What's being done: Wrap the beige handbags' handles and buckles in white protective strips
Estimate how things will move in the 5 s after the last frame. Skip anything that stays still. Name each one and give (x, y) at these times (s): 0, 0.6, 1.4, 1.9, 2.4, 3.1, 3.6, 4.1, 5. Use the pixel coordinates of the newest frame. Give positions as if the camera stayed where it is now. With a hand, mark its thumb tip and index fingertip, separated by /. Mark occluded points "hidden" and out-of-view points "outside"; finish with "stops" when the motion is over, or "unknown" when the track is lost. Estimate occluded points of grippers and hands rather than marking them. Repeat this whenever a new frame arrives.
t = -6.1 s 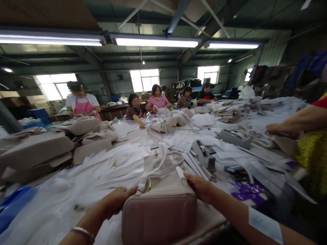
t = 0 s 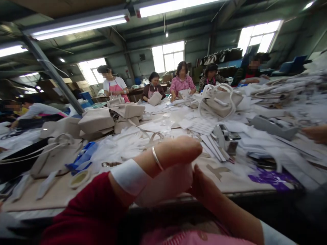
beige handbag with gold zipper: (163, 178) (170, 180) (170, 177) (178, 176) (181, 169) (182, 170) (183, 171) (182, 176) (171, 189)
white protective strip: hidden hidden hidden hidden hidden (185, 127) (189, 142) (195, 144) (152, 167)
left hand: (201, 155)/(202, 159) (149, 180)/(145, 176) (160, 171)/(162, 171) (176, 174)/(177, 180) (170, 162)/(171, 169) unknown
right hand: (194, 165)/(181, 169) (185, 164)/(184, 163) (168, 177)/(167, 174) (167, 164)/(171, 168) (173, 146)/(174, 148) (187, 130)/(185, 132) (191, 146)/(195, 139) (195, 139)/(195, 139) (156, 168)/(152, 169)

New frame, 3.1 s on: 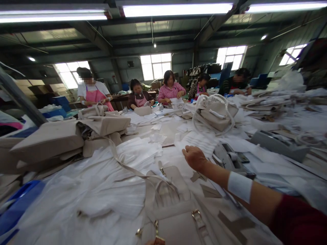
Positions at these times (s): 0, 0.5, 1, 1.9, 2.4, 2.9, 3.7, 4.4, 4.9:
white protective strip: (184, 151) (190, 173) (202, 182) outside outside outside outside outside outside
right hand: (187, 156)/(184, 158) (194, 180)/(197, 168) (201, 175)/(201, 173) outside outside outside outside outside (249, 159)/(247, 157)

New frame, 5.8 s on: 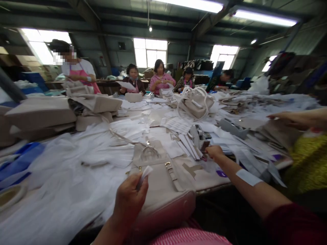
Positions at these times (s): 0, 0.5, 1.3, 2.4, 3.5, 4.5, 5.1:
beige handbag with gold zipper: (159, 187) (157, 191) (153, 193) (148, 200) (151, 200) hidden hidden
white protective strip: (146, 174) (150, 176) (146, 175) (136, 183) (137, 181) hidden hidden
left hand: (146, 180)/(148, 177) (148, 183)/(149, 185) (144, 180)/(145, 183) (135, 178)/(139, 165) (135, 203)/(140, 203) unknown
right hand: (203, 146)/(204, 150) (147, 176)/(153, 186) (148, 179)/(146, 180) (138, 174)/(141, 181) (132, 191)/(135, 195) (183, 140)/(184, 132) (206, 135)/(207, 137)

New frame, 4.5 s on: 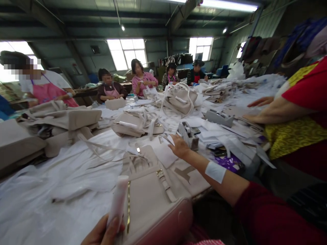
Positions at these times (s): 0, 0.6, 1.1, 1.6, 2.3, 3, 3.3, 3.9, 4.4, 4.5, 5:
beige handbag with gold zipper: hidden hidden (147, 206) (133, 232) (132, 235) (130, 244) (129, 243) (136, 214) stops
white protective strip: hidden hidden (122, 198) (124, 196) (121, 202) (115, 205) (110, 207) hidden hidden hidden hidden
right hand: (170, 143)/(170, 134) (193, 132)/(194, 134) (193, 147)/(194, 150) (114, 216)/(121, 229) (119, 226)/(120, 234) (114, 218)/(123, 220) (107, 230)/(113, 239) (161, 199)/(162, 193) (156, 213)/(148, 203) (156, 210)/(149, 194) (166, 154)/(166, 151)

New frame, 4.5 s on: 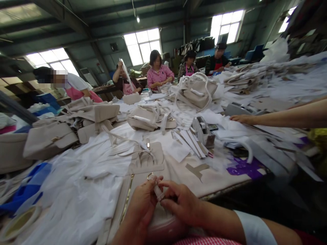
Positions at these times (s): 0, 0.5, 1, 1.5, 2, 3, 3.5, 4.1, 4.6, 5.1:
beige handbag with gold zipper: (146, 199) (145, 200) (147, 204) (146, 207) (146, 207) (139, 210) (137, 207) (147, 198) (151, 193) (152, 195)
white protective strip: (178, 152) (175, 151) (161, 176) (163, 184) (164, 186) (164, 182) (168, 182) (170, 180) (172, 179) (183, 187)
left hand: (157, 176)/(158, 177) (158, 174)/(161, 172) (157, 177)/(161, 174) (160, 175)/(144, 159) (161, 179)/(168, 183) (163, 183)/(170, 189) (168, 185)/(169, 198) (170, 184)/(169, 197) (173, 185)/(172, 192) (183, 189)/(179, 185)
right hand: (165, 201)/(158, 186) (178, 149)/(178, 146) (162, 176)/(160, 176) (161, 178)/(161, 179) (162, 178)/(163, 179) (166, 181)/(166, 183) (178, 165)/(178, 166) (209, 126)/(209, 126) (211, 142)/(213, 145) (186, 179)/(188, 185)

